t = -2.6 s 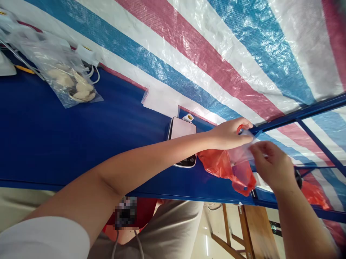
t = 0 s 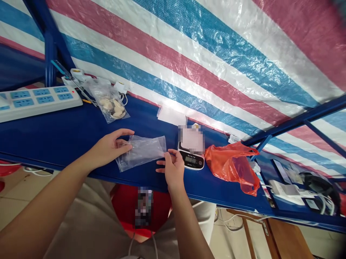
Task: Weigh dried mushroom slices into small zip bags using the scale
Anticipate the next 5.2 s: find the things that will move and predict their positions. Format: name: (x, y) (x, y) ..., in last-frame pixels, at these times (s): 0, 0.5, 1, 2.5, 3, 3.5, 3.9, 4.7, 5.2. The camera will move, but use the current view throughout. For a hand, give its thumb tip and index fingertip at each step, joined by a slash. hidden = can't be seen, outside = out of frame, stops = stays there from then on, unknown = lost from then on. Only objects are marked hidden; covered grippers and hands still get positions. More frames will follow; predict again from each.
small clear zip bag: (143, 153) (155, 159) (154, 171) (155, 167) (154, 168) (152, 171) (176, 113) hidden hidden
small clear zip bag: (142, 147) (152, 131) (162, 139) (162, 139) (162, 139) (162, 139) (162, 139) (163, 151) (143, 156)
left hand: (137, 147)/(135, 134) (142, 122)/(142, 114) (151, 174)/(157, 159) (145, 164)/(146, 147) (137, 160)/(136, 154) (141, 157)/(138, 151) (169, 108)/(169, 106) (151, 144)/(153, 141) (132, 161)/(137, 149)
right hand: (166, 152)/(167, 151) (173, 167)/(170, 164) (154, 176)/(155, 160) (157, 187)/(168, 165) (169, 185)/(174, 165) (201, 174)/(192, 166) (201, 172)/(194, 164) (187, 175)/(181, 169) (143, 160)/(154, 144)

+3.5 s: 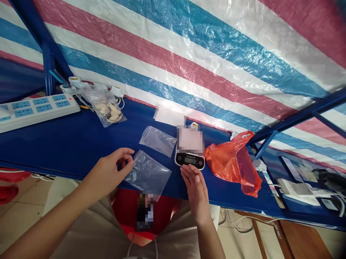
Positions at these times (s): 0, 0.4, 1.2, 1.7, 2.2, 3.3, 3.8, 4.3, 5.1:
small clear zip bag: (148, 173) (172, 113) hidden hidden hidden hidden hidden hidden hidden
small clear zip bag: (158, 141) (158, 141) (157, 153) (135, 159) (140, 153) (146, 159) (159, 145) (177, 113) hidden
left hand: (135, 160)/(134, 154) (165, 108)/(165, 106) (146, 146)/(150, 142) (127, 164)/(133, 151) (136, 160)/(143, 146) (131, 153)/(126, 145) (142, 134)/(139, 128) (170, 108)/(170, 104) unknown
right hand: (198, 175)/(189, 167) (198, 173)/(191, 164) (183, 176)/(177, 170) (138, 162)/(151, 146) (144, 158)/(150, 143) (192, 171)/(185, 163) (216, 175)/(208, 174) (215, 176)/(207, 174) (209, 177)/(213, 197)

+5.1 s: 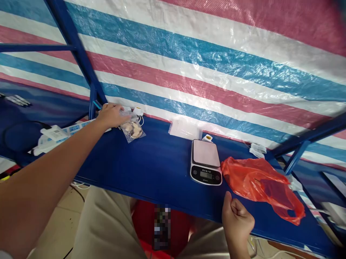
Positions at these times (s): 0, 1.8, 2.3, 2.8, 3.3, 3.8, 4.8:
small clear zip bag: hidden outside outside (345, 210) (308, 201) (283, 180) (273, 185)
small clear zip bag: hidden outside outside outside (313, 206) (284, 183) (274, 186)
red plastic carrier bag: (259, 184) (259, 184) (266, 184) (255, 183) (249, 182) (251, 188) (246, 189)
right hand: (227, 193)/(234, 216) outside/(332, 245) outside (315, 210)/(333, 206) (284, 194)/(300, 191) (266, 184)/(267, 174) (258, 181)/(261, 173)

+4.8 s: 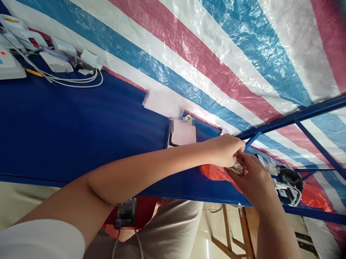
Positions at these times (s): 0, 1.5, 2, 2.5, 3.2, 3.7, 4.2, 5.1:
small clear zip bag: (237, 168) (249, 156) (261, 183) (277, 220) (102, 139) (122, 129) (119, 123) (117, 123)
small clear zip bag: (238, 169) (249, 159) (263, 188) (283, 230) (131, 153) (109, 175) (110, 177) (123, 172)
red plastic carrier bag: (217, 173) (226, 168) (223, 172) (236, 162) (228, 171) stops
left hand: (234, 158)/(239, 160) (244, 142)/(253, 140) (242, 149)/(254, 147) (247, 186)/(228, 160) (80, 127)/(74, 125) (102, 116)/(98, 106) (142, 131)/(147, 118) (113, 177)/(125, 154)
right hand: (229, 166)/(233, 158) (255, 154)/(256, 156) unknown

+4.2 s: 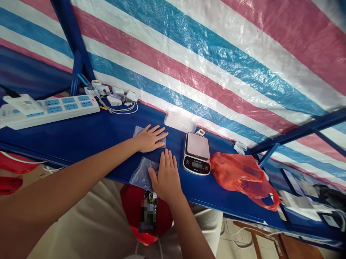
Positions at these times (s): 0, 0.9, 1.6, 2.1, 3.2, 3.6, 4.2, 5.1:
small clear zip bag: (148, 137) (150, 136) (150, 136) (150, 136) (152, 135) (159, 133) (182, 119) hidden
small clear zip bag: (144, 175) (154, 171) (155, 169) (153, 180) (151, 139) (156, 137) (182, 121) hidden
left hand: (165, 142)/(168, 133) (147, 175)/(154, 159) (137, 168)/(140, 150) (137, 168)/(130, 168) (142, 131)/(138, 133) (148, 127)/(143, 130) (179, 112)/(179, 110) (227, 193)/(217, 195)
right hand: (150, 167)/(162, 152) (149, 181)/(161, 161) (188, 190)/(183, 182) (167, 183)/(164, 174) (184, 180)/(182, 173) (201, 186)/(197, 182) (217, 186)/(213, 185) (155, 216)/(158, 203)

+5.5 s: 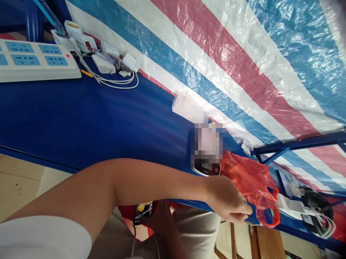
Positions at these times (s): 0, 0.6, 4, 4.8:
small clear zip bag: hidden hidden (260, 125) (246, 131)
left hand: (243, 214)/(229, 212) (241, 223)/(233, 218) (233, 228)/(217, 225) (236, 226)/(221, 225)
right hand: (146, 217)/(152, 199) (144, 213)/(147, 197) (278, 127)/(262, 126) (263, 137)/(262, 138)

